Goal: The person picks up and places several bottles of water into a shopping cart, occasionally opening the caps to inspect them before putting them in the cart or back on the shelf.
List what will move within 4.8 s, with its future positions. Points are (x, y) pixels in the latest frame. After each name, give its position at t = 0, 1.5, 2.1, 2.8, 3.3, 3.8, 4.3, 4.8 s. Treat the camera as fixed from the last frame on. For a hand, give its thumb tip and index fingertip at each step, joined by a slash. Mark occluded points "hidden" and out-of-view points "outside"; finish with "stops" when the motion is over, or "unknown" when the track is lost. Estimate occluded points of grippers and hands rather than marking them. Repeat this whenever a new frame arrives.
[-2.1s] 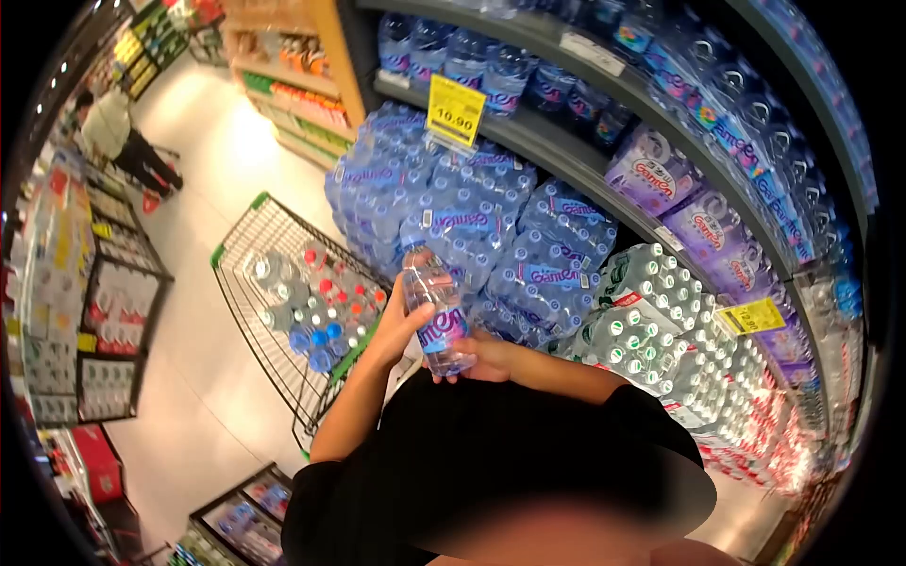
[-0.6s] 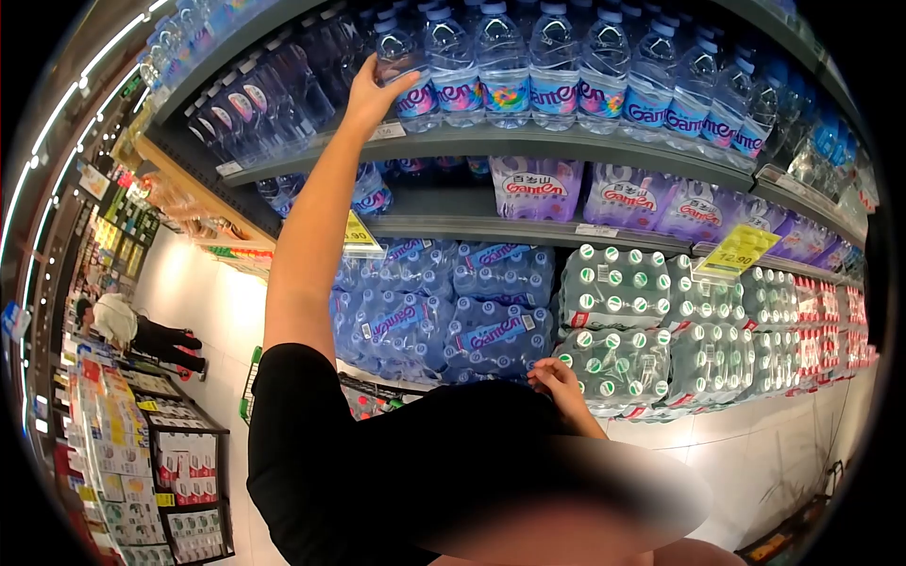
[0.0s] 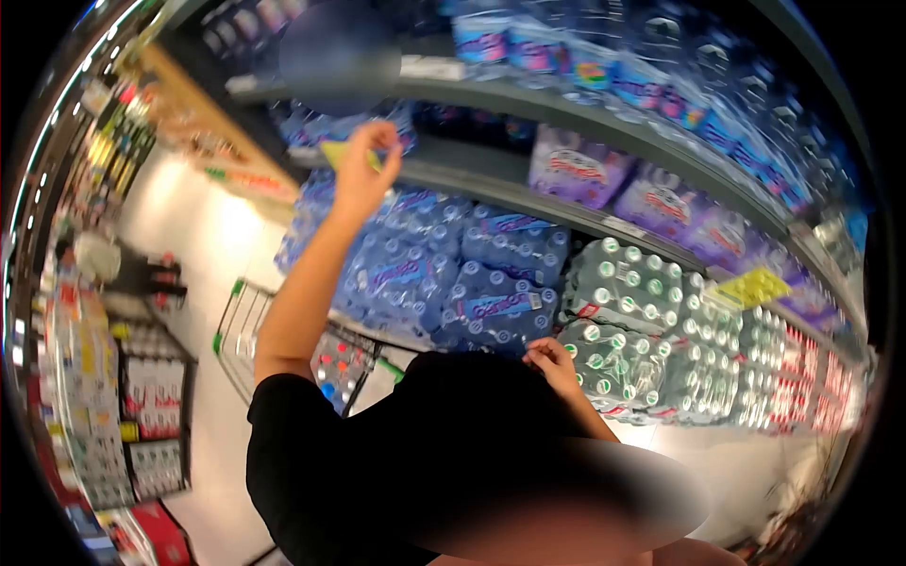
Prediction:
Ganten water bottle with blue and purple label: (299, 411) (299, 411) (299, 411) (312, 408) (291, 408) (300, 391) (324, 334) (322, 310)
wire shopping cart with green trim: (309, 357) (247, 400) (248, 367) (257, 367) (276, 371) stops
left hand: (396, 149)/(392, 129) (323, 416)/(324, 417) (345, 401)/(347, 405) (329, 413)/(320, 419) (292, 415)/(283, 424) (265, 393)/(251, 399) (270, 327)/(311, 316) (317, 322)/(322, 298)
right hand: (530, 352)/(530, 348) (361, 395)/(358, 387) (367, 388)/(367, 388) (367, 392)/(372, 389) (365, 392)/(363, 383) (342, 412)/(319, 359) (338, 376)/(330, 335) (331, 364)/(343, 301)

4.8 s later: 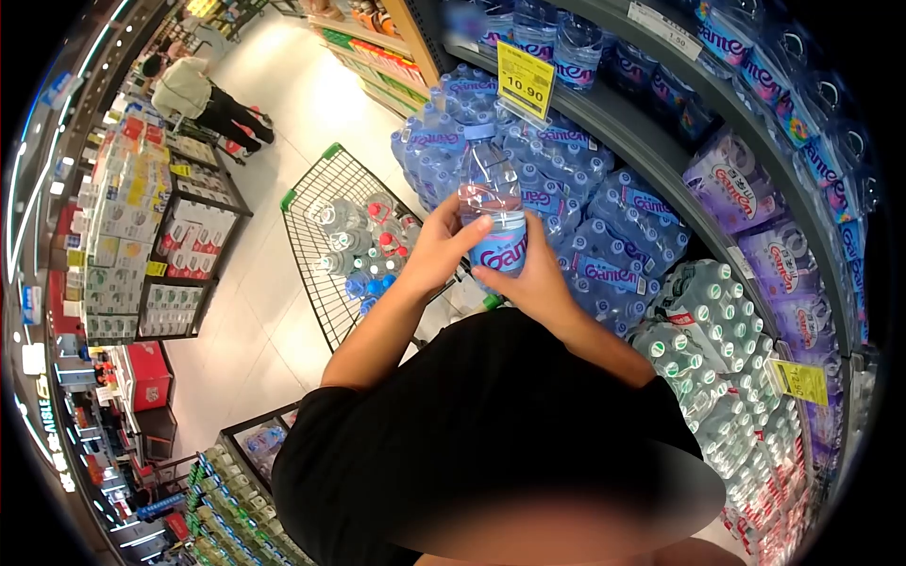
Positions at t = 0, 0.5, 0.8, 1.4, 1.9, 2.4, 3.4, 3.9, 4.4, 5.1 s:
Ganten water bottle with blue and purple label: (494, 207) (502, 207) (567, 176) outside outside stops
wire shopping cart with green trim: (361, 252) (361, 252) (361, 252) (361, 252) (361, 252) (361, 252) (348, 272) (343, 267) (336, 264) (341, 251)
left hand: (488, 218)/(491, 194) (508, 221)/(505, 193) (576, 206)/(568, 158) outside (701, 3)/outside (621, 67)/(618, 44) (360, 337)/(361, 344) (368, 327)/(367, 340) (365, 320)/(360, 340) (353, 322)/(355, 324)
right hand: (476, 269)/(514, 207) (499, 269)/(538, 201) (576, 282)/(618, 232) (656, 338)/(675, 321) (656, 334)/(673, 319) (637, 322)/(650, 305) (448, 308)/(435, 280) (441, 299)/(425, 280) (428, 290)/(413, 278) (422, 294)/(410, 284)

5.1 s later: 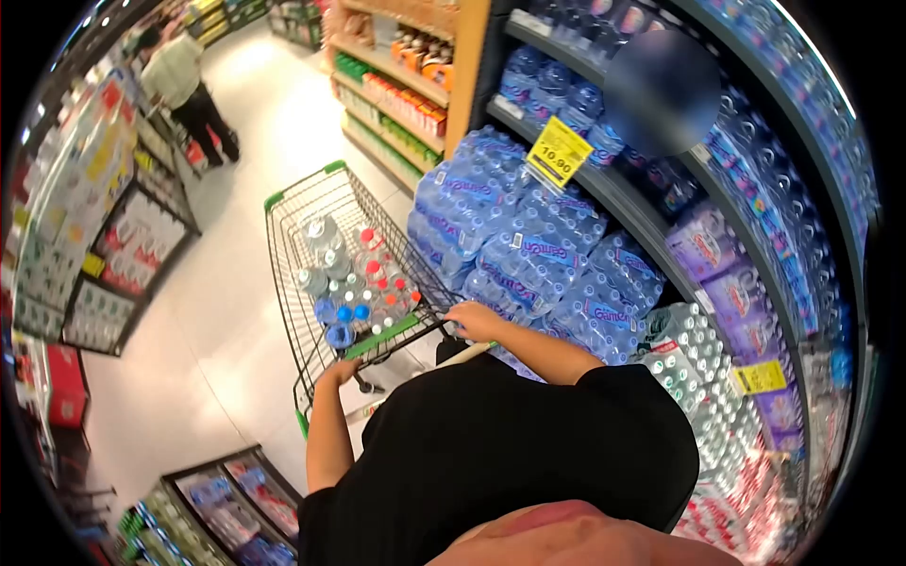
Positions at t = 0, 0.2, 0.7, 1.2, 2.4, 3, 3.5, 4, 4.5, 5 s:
wire shopping cart with green trim: (354, 280) (357, 276) (352, 283) (345, 284) (377, 293) (410, 337) (441, 389) (455, 448) (490, 472) (527, 491)
left hand: (362, 359)/(357, 363) (365, 357)/(361, 358) (361, 356)/(354, 365) (365, 355)/(359, 371) (368, 360)/(366, 375) (374, 381)/(373, 399) (401, 429)/(397, 441) (423, 450)/(418, 466) (431, 471)/(428, 486) (463, 511)/(455, 517)
right hand: (459, 330)/(445, 319) (462, 330)/(448, 318) (459, 329)/(447, 318) (463, 328)/(451, 316) (468, 337)/(461, 328) (503, 407)/(493, 382) (530, 451)/(519, 435) (544, 480)/(534, 469) (557, 503)/(550, 492) (575, 519)/(572, 518)

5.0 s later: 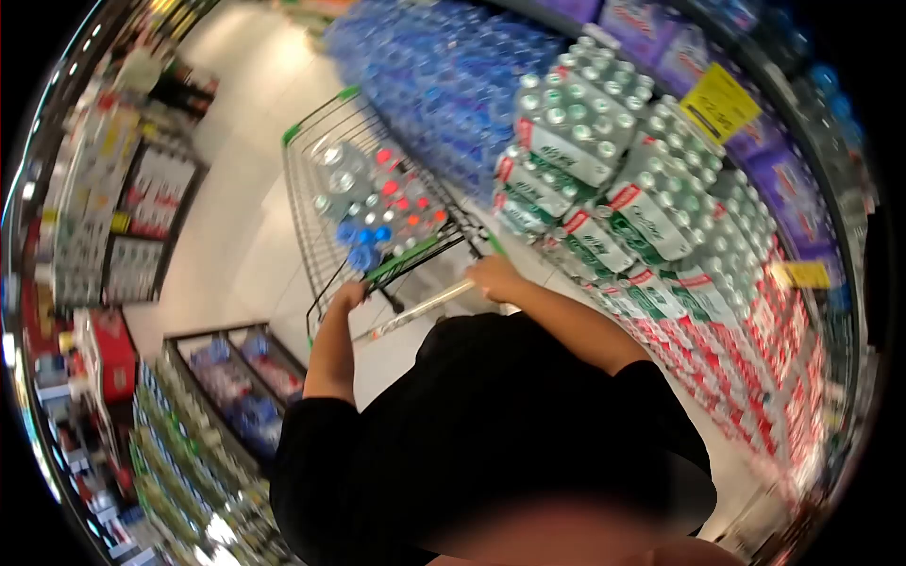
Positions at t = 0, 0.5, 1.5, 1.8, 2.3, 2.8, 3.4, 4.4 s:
wire shopping cart with green trim: (375, 205) (397, 231) (400, 228) (396, 221) (410, 216) (391, 215) (409, 236) (409, 236)
clear water bottle with bright blue cap: (382, 236) (382, 236) (382, 236) (382, 236) (421, 252) (410, 262) (539, 286) (609, 275)
left hand: (368, 286)/(365, 297) (396, 320)/(396, 307) (400, 303)/(395, 296) (411, 264)/(414, 274) (427, 245)/(421, 263) (420, 255)/(395, 256) (560, 286)/(530, 292) (632, 253)/(608, 226)
right hand: (481, 284)/(475, 281) (528, 317)/(526, 309) (550, 300)/(546, 290) (545, 292)/(543, 283) (547, 287)/(540, 275) (545, 287)/(539, 276) (574, 311)/(537, 269) (631, 320)/(606, 282)

